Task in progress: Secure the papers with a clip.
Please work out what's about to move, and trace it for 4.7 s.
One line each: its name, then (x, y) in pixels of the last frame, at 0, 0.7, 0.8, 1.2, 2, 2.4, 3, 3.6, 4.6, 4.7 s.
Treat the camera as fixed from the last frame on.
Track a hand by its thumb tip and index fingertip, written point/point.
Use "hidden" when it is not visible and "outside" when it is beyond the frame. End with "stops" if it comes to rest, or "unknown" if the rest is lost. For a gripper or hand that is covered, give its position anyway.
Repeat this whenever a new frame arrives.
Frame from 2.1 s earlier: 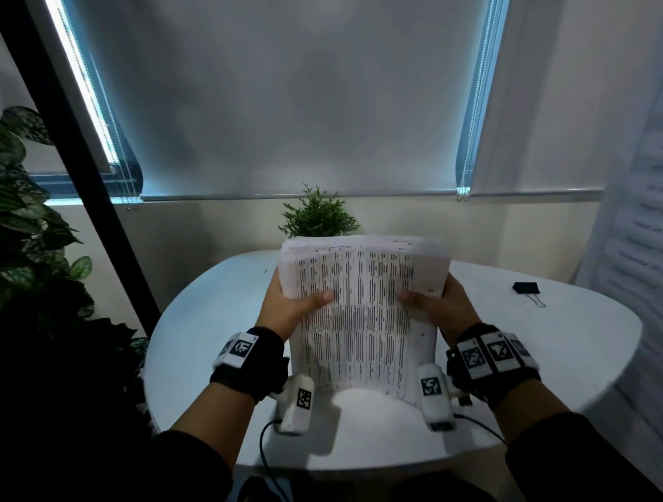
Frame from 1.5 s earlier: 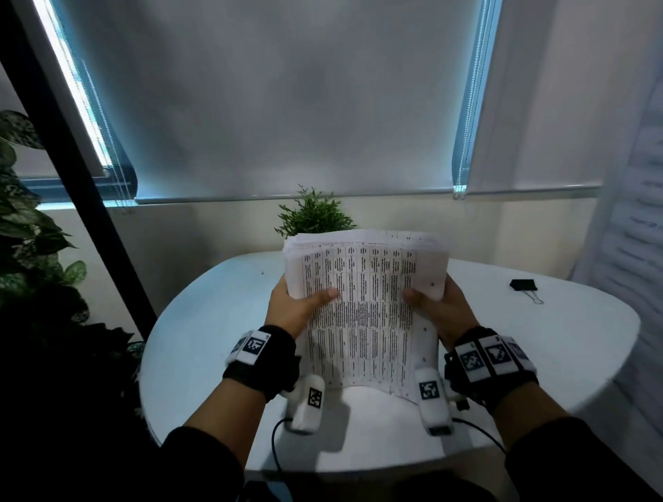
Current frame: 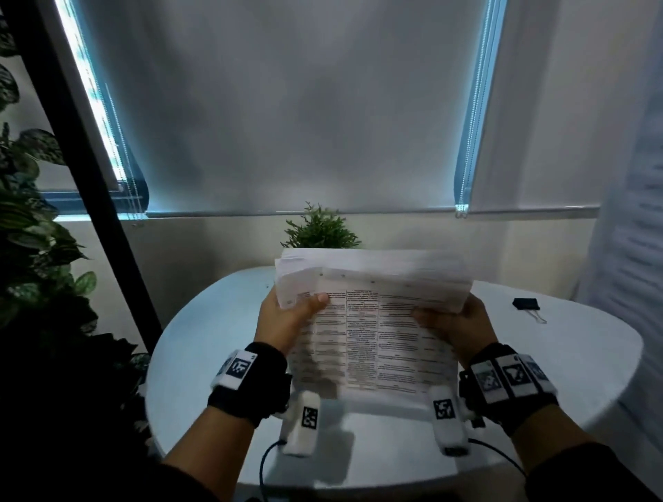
stack of printed papers: (373, 329) (367, 348) (366, 337) (368, 332) (367, 337) (366, 333) (372, 341) stops
left hand: (332, 299)/(314, 281) (330, 330)/(310, 303) (327, 317)/(309, 295) (329, 319)/(308, 294) (334, 308)/(314, 290) (330, 303)/(316, 290) (330, 310)/(306, 284) (330, 313)/(318, 298) (331, 320)/(320, 306) (333, 324)/(316, 302)
right hand: (413, 316)/(418, 289) (404, 335)/(411, 313) (404, 320)/(413, 307) (412, 327)/(421, 294) (402, 323)/(415, 298) (401, 319)/(407, 302) (422, 317)/(423, 291) (413, 318)/(415, 298) (413, 345)/(412, 320) (407, 335)/(414, 318)

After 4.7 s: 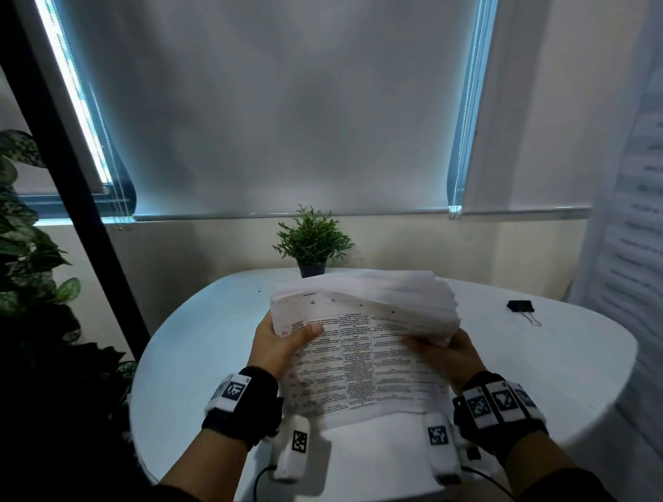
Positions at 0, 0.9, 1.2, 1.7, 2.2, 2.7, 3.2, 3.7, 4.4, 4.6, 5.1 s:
stack of printed papers: (365, 346) (364, 345) (368, 344) (368, 333) (366, 344) (369, 351) (377, 348) (393, 331) (405, 304) (400, 306) (392, 314)
left hand: (325, 332)/(308, 309) (321, 339)/(304, 312) (324, 338)/(306, 307) (324, 310)/(311, 297) (325, 318)/(305, 300) (327, 321)/(297, 294) (336, 323)/(322, 303) (395, 314)/(387, 285) (372, 317)/(342, 272) (361, 304)/(333, 263) (353, 302)/(333, 271)
right hand: (401, 342)/(408, 324) (407, 356)/(408, 325) (414, 341)/(418, 305) (405, 321)/(417, 303) (401, 331)/(415, 302) (417, 339)/(420, 310) (418, 345)/(422, 312) (411, 316)/(412, 289) (443, 293)/(457, 270) (437, 297)/(446, 273) (431, 300)/(441, 275)

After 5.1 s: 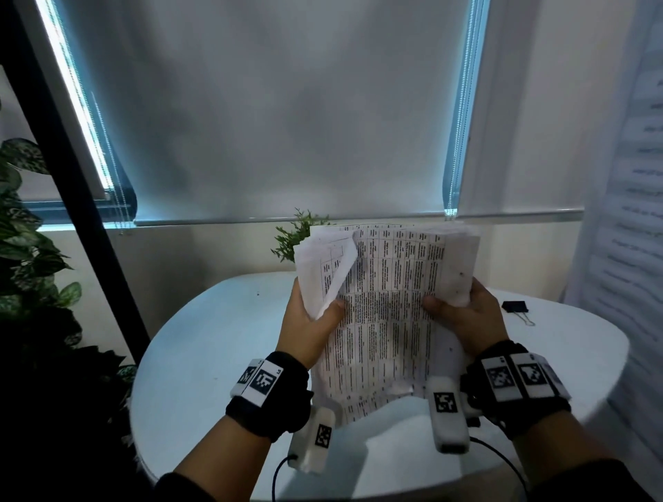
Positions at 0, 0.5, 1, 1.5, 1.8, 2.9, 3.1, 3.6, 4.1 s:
stack of printed papers: (385, 314) (367, 343) (368, 330) (369, 340) (369, 343) (367, 336) (368, 343) (369, 333) (371, 336)
left hand: (347, 302)/(329, 273) (332, 326)/(316, 301) (329, 326)/(322, 302) (338, 333)/(322, 304) (333, 323)/(312, 294) (335, 316)/(318, 289) (338, 318)/(319, 293) (337, 308)/(319, 284) (336, 312)/(313, 283)
right hand: (424, 300)/(433, 276) (402, 345)/(405, 317) (396, 330)/(406, 299) (408, 317)/(410, 299) (405, 323)/(410, 293) (401, 303)/(414, 279) (407, 306)/(413, 285) (406, 297)/(413, 279) (406, 306)/(415, 282)

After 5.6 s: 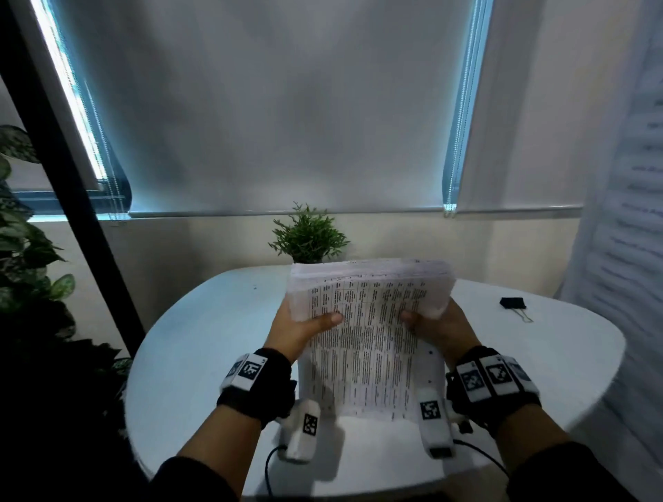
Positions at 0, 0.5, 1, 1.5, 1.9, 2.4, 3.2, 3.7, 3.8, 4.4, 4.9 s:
stack of printed papers: (370, 337) (343, 298) (357, 293) (383, 329) (365, 330) (361, 333) (382, 303) (364, 304) (357, 308) (350, 318) (339, 295)
left hand: (344, 316)/(327, 289) (301, 276)/(297, 259) (308, 288)/(300, 275) (320, 303)/(317, 298) (304, 313)/(300, 299) (307, 313)/(297, 292) (309, 331)/(306, 310) (332, 338)/(318, 306) (317, 329)/(310, 304) (294, 329)/(295, 302) (281, 319)/(280, 290)
right hand: (399, 311)/(407, 286) (401, 381)/(402, 334) (385, 334)/(382, 309) (430, 329)/(429, 304) (403, 328)/(416, 305) (403, 324)/(409, 294) (428, 309)/(435, 279) (406, 301)/(417, 275) (396, 307)/(408, 280) (410, 338)/(401, 305) (422, 317)/(389, 291)

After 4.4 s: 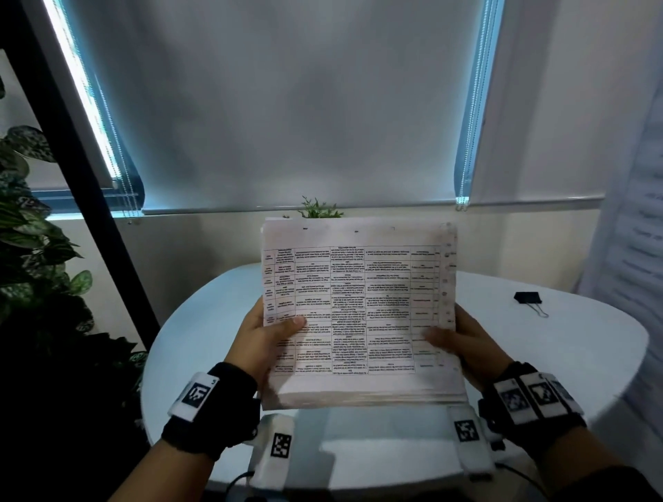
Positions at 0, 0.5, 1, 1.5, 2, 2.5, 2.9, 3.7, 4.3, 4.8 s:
stack of printed papers: (359, 313) (349, 289) (355, 302) (364, 331) (362, 331) (362, 342) (362, 342) (360, 340) (390, 332) (390, 315)
left hand: (304, 323)/(304, 297) (290, 313)/(289, 284) (315, 331)/(307, 301) (321, 331)/(292, 300) (320, 330)/(298, 302) (326, 332)/(293, 298) (321, 319)/(305, 301) (319, 313)/(305, 300) (402, 299)/(383, 263) (349, 291)/(333, 263)
right hand: (421, 333)/(412, 299) (434, 311)/(399, 285) (402, 350)/(401, 321) (404, 349)/(420, 313) (403, 340)/(421, 306) (403, 345)/(415, 306) (399, 332)/(410, 308) (391, 346)/(404, 313) (406, 306)/(425, 291) (430, 300)/(436, 272)

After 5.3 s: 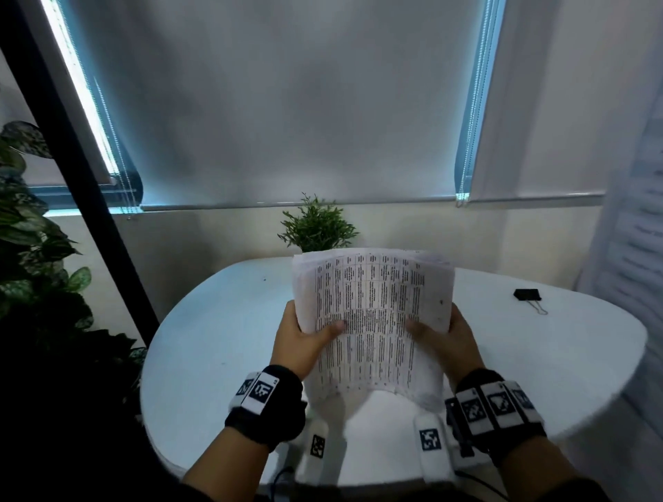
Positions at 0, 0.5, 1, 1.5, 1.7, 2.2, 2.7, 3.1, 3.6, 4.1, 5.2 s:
stack of printed papers: (373, 324) (372, 326) (372, 322) (381, 322) (379, 323) (385, 314) (380, 323) (382, 320) (385, 322) (383, 315) (384, 316)
left hand: (349, 322)/(320, 300) (344, 306)/(328, 281) (340, 298)/(315, 269) (346, 303)/(315, 265) (351, 300)/(331, 274) (350, 294)/(327, 264) (352, 300)/(329, 273) (349, 303)/(325, 274) (357, 285)/(312, 233) (352, 267)/(336, 248) (351, 278)/(320, 246)
right hand: (404, 323)/(416, 303) (402, 314)/(404, 288) (403, 296)/(411, 270) (416, 292)/(441, 258) (419, 299)/(416, 277) (420, 282)/(433, 257) (416, 298)/(422, 274) (422, 293)/(422, 272) (418, 291)/(433, 266) (426, 273)/(445, 245) (421, 271)/(450, 237)

